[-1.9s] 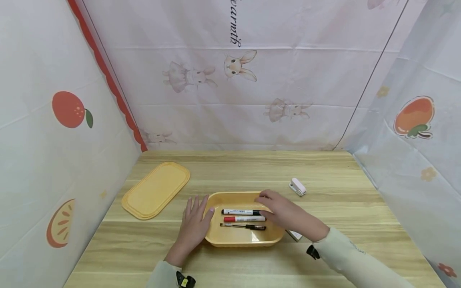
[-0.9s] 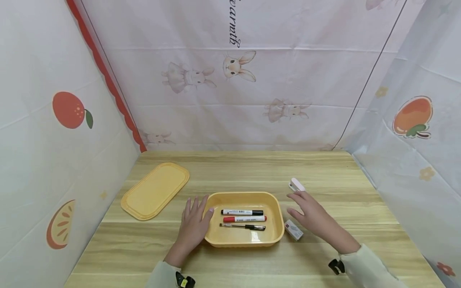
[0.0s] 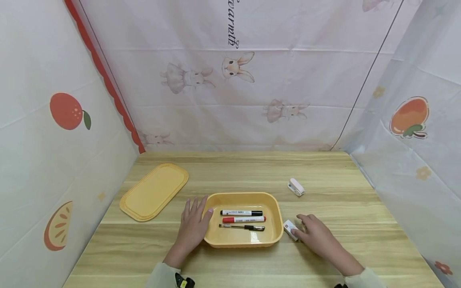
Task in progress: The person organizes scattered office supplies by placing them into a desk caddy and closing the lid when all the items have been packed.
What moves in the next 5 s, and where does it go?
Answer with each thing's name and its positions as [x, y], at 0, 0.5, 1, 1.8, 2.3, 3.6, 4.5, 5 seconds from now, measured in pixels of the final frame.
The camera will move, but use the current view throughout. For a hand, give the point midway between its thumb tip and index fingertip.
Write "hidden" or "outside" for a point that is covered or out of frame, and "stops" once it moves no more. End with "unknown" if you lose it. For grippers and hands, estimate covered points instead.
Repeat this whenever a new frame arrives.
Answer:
small white staple box: [292, 230] [293, 230] [294, 229] [296, 221] [292, 204] [241, 225] [235, 232] [234, 232]
right hand: [291, 223] [290, 229] [292, 234] [296, 224] [292, 207] [242, 226] [235, 233] [235, 234]

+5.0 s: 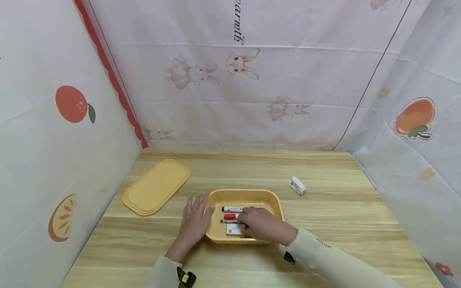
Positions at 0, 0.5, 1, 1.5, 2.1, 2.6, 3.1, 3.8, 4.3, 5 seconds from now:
right hand: [236, 230] [237, 222] [246, 200] [265, 183] [284, 174] [292, 175] [294, 181] [295, 184] [296, 184] [294, 180]

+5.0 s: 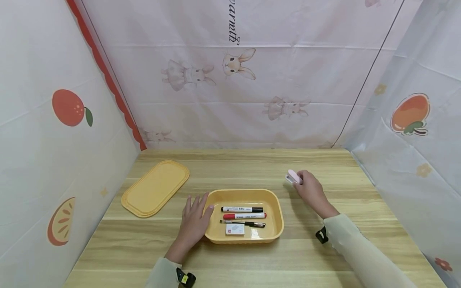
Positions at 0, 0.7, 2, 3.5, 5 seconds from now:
small pink stapler: [295, 178] [278, 177] [254, 224] [254, 229] [254, 228]
right hand: [292, 178] [275, 180] [252, 225] [254, 226] [175, 203]

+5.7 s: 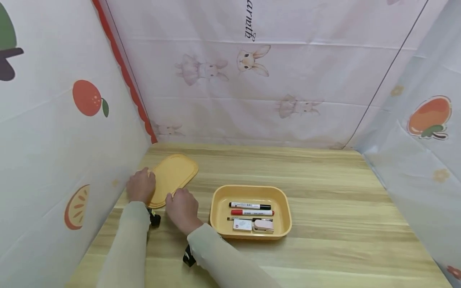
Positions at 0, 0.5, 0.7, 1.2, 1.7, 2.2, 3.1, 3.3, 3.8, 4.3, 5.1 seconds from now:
yellow plastic lid: [167, 181] [168, 181] [168, 182] [168, 183] [167, 180] [177, 163] [221, 165] [230, 171] [248, 182] [255, 184] [256, 183]
left hand: [147, 170] [145, 175] [145, 175] [144, 179] [142, 176] [151, 166] [194, 167] [203, 173] [220, 186] [229, 175] [267, 149]
right hand: [169, 198] [174, 198] [175, 197] [179, 197] [180, 192] [197, 171] [246, 171] [255, 177] [275, 188] [280, 189] [278, 186]

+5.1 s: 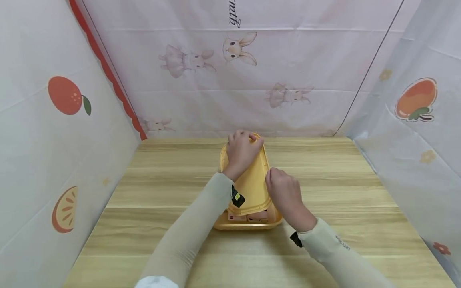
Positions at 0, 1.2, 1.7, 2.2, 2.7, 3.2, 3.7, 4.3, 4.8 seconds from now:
yellow plastic lid: [246, 175] [246, 171] [245, 164] [238, 163] [237, 169] [240, 169] [243, 172] [246, 185] [243, 195]
left hand: [256, 140] [248, 135] [236, 128] [224, 128] [219, 130] [217, 135] [207, 149] [208, 196] [208, 220]
right hand: [268, 178] [261, 174] [262, 168] [265, 169] [250, 179] [252, 186] [265, 177] [266, 166] [255, 173]

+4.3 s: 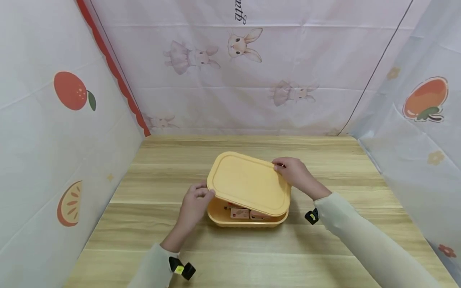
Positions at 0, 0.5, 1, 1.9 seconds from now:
yellow plastic lid: [249, 183] [246, 194] [247, 198] [247, 199]
left hand: [211, 194] [211, 217] [213, 223] [234, 184]
right hand: [270, 165] [259, 171] [259, 176] [255, 186]

